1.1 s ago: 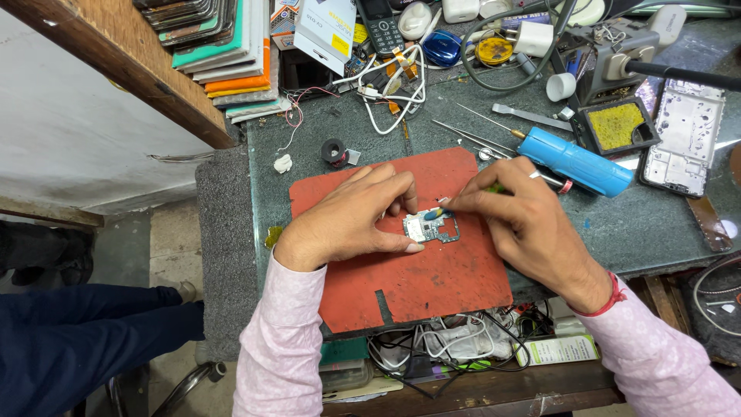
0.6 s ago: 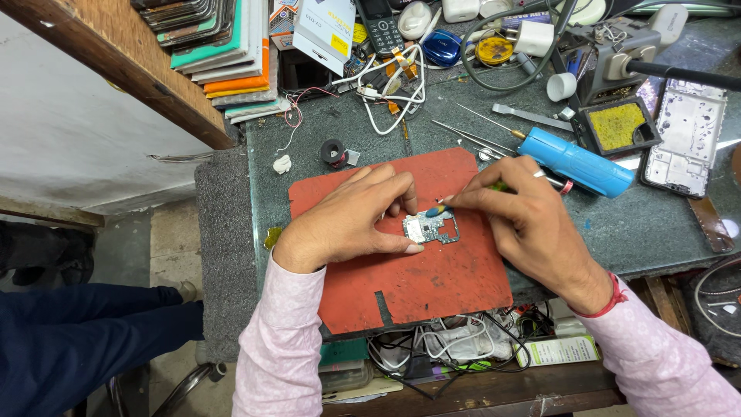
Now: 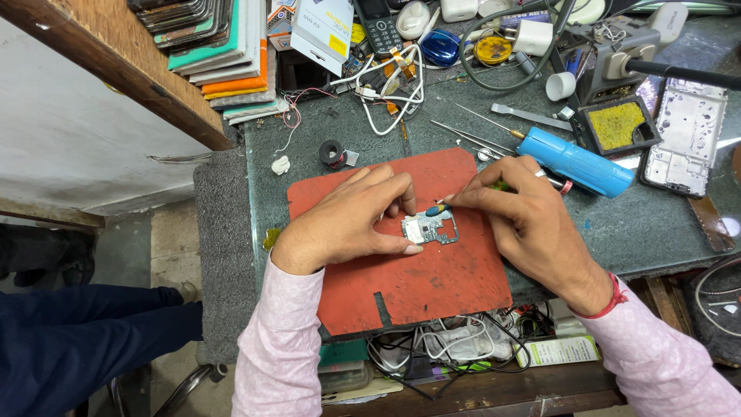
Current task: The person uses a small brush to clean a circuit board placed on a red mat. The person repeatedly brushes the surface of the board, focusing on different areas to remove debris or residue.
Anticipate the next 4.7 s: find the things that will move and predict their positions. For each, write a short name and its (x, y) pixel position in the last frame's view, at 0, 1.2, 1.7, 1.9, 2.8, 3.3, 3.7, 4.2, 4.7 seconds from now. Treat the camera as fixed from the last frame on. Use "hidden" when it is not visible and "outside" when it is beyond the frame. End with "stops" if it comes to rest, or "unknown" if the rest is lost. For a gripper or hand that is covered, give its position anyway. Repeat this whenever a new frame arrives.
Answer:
small brush with blue head and yellow-green handle: (442, 207) (432, 220) (442, 203) (437, 213) (440, 209) (435, 220) (444, 207) (436, 221) (436, 216)

